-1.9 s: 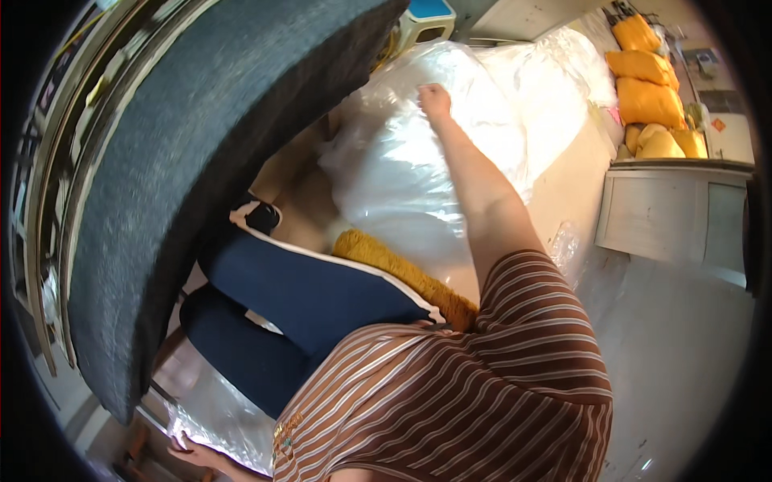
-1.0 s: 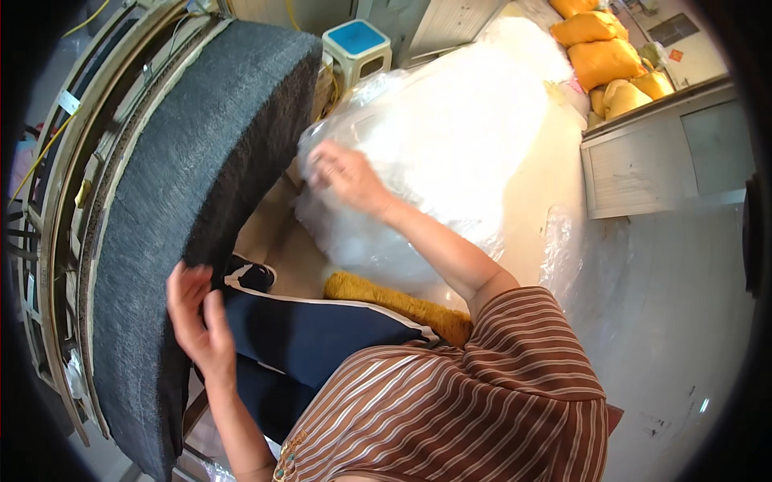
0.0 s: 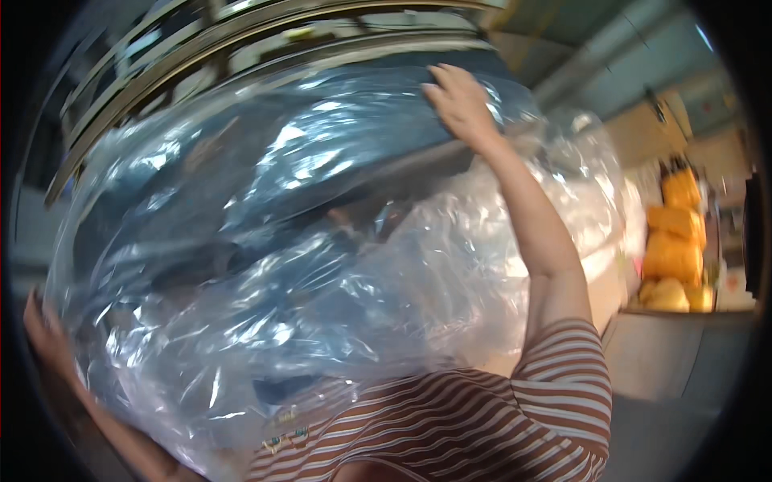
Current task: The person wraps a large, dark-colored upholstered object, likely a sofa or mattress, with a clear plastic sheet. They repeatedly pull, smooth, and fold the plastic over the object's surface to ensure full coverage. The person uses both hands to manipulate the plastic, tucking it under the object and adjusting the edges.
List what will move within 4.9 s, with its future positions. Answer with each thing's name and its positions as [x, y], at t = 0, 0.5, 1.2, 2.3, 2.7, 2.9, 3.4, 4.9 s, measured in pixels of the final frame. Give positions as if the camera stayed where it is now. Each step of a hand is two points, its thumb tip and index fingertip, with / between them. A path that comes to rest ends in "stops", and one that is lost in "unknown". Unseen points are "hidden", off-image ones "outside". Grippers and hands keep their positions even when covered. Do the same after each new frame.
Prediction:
clear plastic sheet: [314, 247] [273, 226] [277, 224] [266, 219] [207, 283] stops
clear plastic sheet: [367, 370] [367, 370] [367, 370] [170, 430] [164, 442] [160, 446] [181, 399] [333, 274]
right hand: [432, 88]/[441, 68] [511, 25]/[518, 25] [468, 80]/[476, 61] [440, 72]/[441, 57] [296, 73]/[288, 54] [148, 274]/[148, 268] [199, 402]/[210, 399] [405, 195]/[397, 175]

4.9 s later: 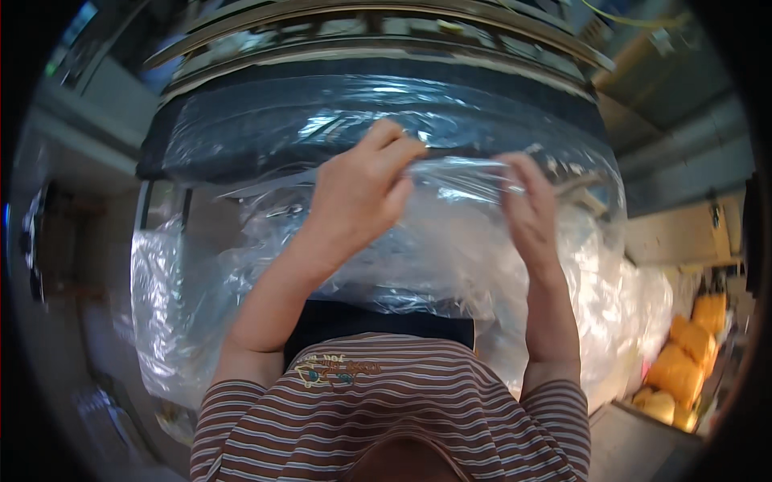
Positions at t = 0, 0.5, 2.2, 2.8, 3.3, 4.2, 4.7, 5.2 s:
clear plastic sheet: [362, 120] [362, 120] [351, 254] [354, 229] [353, 235] [355, 252] [358, 275] [406, 218]
clear plastic sheet: [404, 235] [288, 191] [333, 191] [403, 176] [412, 198] [414, 239] [389, 267] [495, 234]
left hand: [383, 169]/[397, 157] [94, 157]/[104, 144] [196, 118]/[191, 122] [157, 121]/[150, 127] [115, 121]/[112, 124] [72, 183]/[74, 185] [66, 231]/[66, 235] [106, 163]/[109, 166]
right hand: [512, 176]/[510, 160] [569, 155]/[568, 162] [581, 159]/[584, 175] [560, 154]/[557, 148] [531, 169]/[523, 169] [510, 209]/[512, 208] [494, 250]/[493, 246] [682, 169]/[676, 161]

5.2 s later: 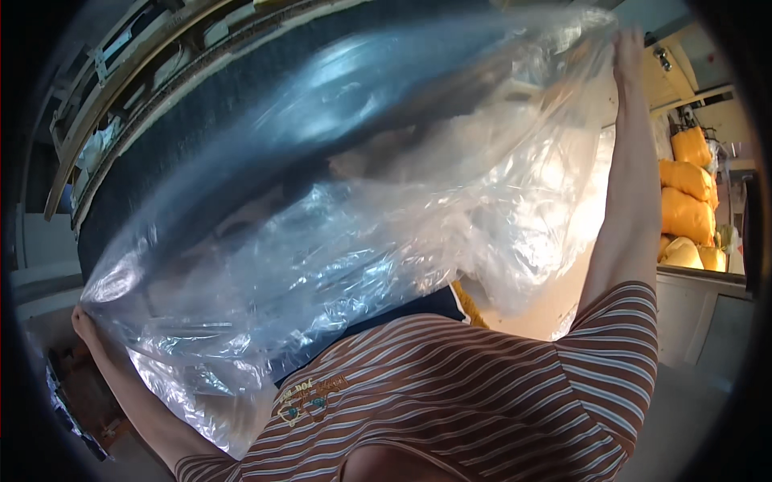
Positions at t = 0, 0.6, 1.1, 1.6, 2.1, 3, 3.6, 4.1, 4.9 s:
clear plastic sheet: [338, 205] [315, 150] [308, 166] [308, 152] [310, 155] [318, 196] [301, 214] [286, 167] [288, 154]
clear plastic sheet: [338, 253] [335, 269] [347, 272] [350, 259] [355, 259] [324, 190] [290, 190] [284, 161] [288, 149]
left hand: [80, 302]/[84, 301] [87, 256]/[86, 263] [85, 251]/[85, 257] [85, 248]/[84, 253] [86, 254]/[85, 261] [84, 271]/[84, 273] [87, 321]/[88, 313] [88, 225]/[89, 227] [85, 228]/[91, 225]
right hand: [624, 22]/[613, 16] [501, 6]/[518, 12] [439, 234]/[436, 216] [456, 223]/[444, 197] [454, 220]/[458, 201] [420, 19]/[424, 18] outside outside outside

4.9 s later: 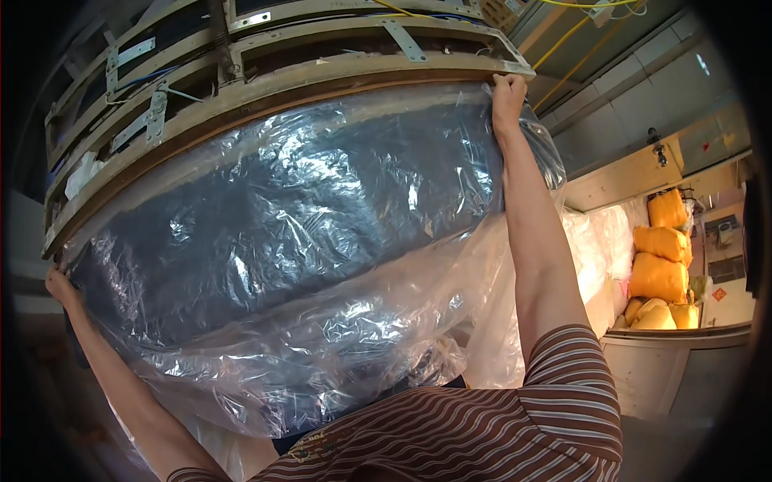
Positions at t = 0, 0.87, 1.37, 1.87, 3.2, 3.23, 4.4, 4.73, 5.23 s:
clear plastic sheet: [314, 253] [383, 326] [383, 362] [330, 424] [273, 251] [285, 235] [364, 184] [354, 190] [331, 209]
clear plastic sheet: [314, 247] [383, 320] [382, 350] [309, 435] [277, 340] [278, 343] [427, 366] [375, 232] [321, 301]
left hand: [51, 264]/[58, 261] [162, 207]/[146, 166] [171, 352]/[174, 350] unknown
right hand: [494, 75]/[502, 81] [499, 192]/[507, 197] [492, 228]/[484, 218] [509, 308]/[510, 306] [509, 77]/[516, 75] [490, 72]/[496, 67] [678, 248]/[674, 228] [602, 241]/[629, 221] [467, 258]/[472, 246]

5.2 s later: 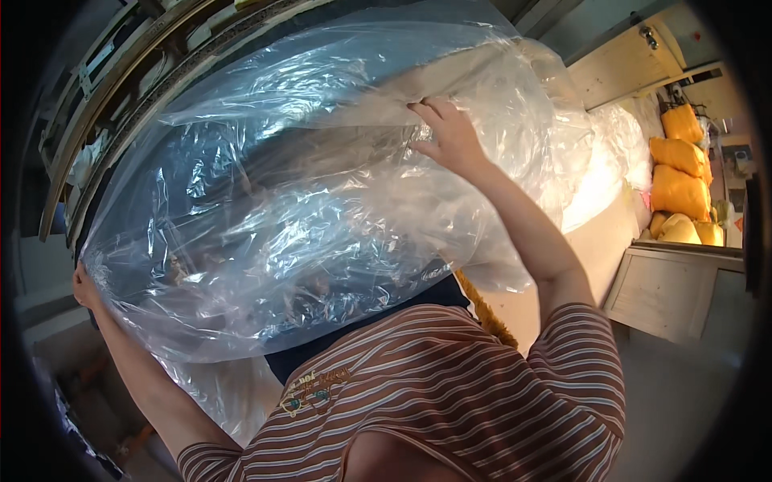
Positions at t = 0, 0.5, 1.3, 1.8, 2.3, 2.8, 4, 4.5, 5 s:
clear plastic sheet: [314, 133] [321, 121] [313, 131] [324, 154] [331, 136] [314, 180] [280, 180] [279, 146] [272, 150]
clear plastic sheet: [320, 223] [316, 219] [311, 244] [342, 175] [325, 224] [320, 192] [282, 186] [280, 151] [272, 155]
left hand: [80, 263]/[81, 268] [80, 259]/[82, 264] [78, 265]/[78, 267] [79, 263]/[80, 263] [77, 268]/[78, 269] [79, 265]/[80, 264] [71, 281]/[72, 278] [72, 232]/[74, 232] [69, 255]/[73, 255]
right hand: [422, 127]/[425, 114] [446, 95]/[463, 78] [468, 152]/[469, 151] outside [487, 86]/[488, 83] [438, 25]/[442, 31] outside outside outside

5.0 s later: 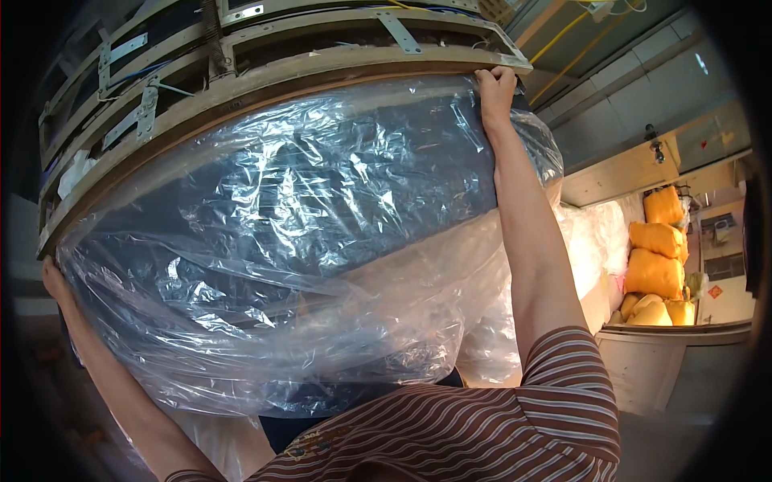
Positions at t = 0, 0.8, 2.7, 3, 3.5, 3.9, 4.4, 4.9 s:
clear plastic sheet: [308, 241] [344, 360] [373, 198] [275, 237] [304, 209] [340, 204] [317, 255] [346, 210]
clear plastic sheet: [308, 247] [347, 371] [332, 325] [285, 339] [241, 335] [216, 344] [296, 342] [376, 250]
left hand: [49, 254]/[53, 254] [115, 252]/[99, 220] [62, 347]/[62, 347] [68, 274]/[67, 275] [66, 272]/[66, 273] [64, 271]/[66, 271] [63, 267]/[64, 265] [59, 275]/[59, 277]
right hand: [478, 70]/[491, 74] [441, 263]/[456, 254] [504, 116]/[507, 100] [532, 103]/[538, 107] [126, 347]/[125, 331] [117, 272]/[111, 266] [652, 231]/[653, 198] [599, 160]/[589, 157]

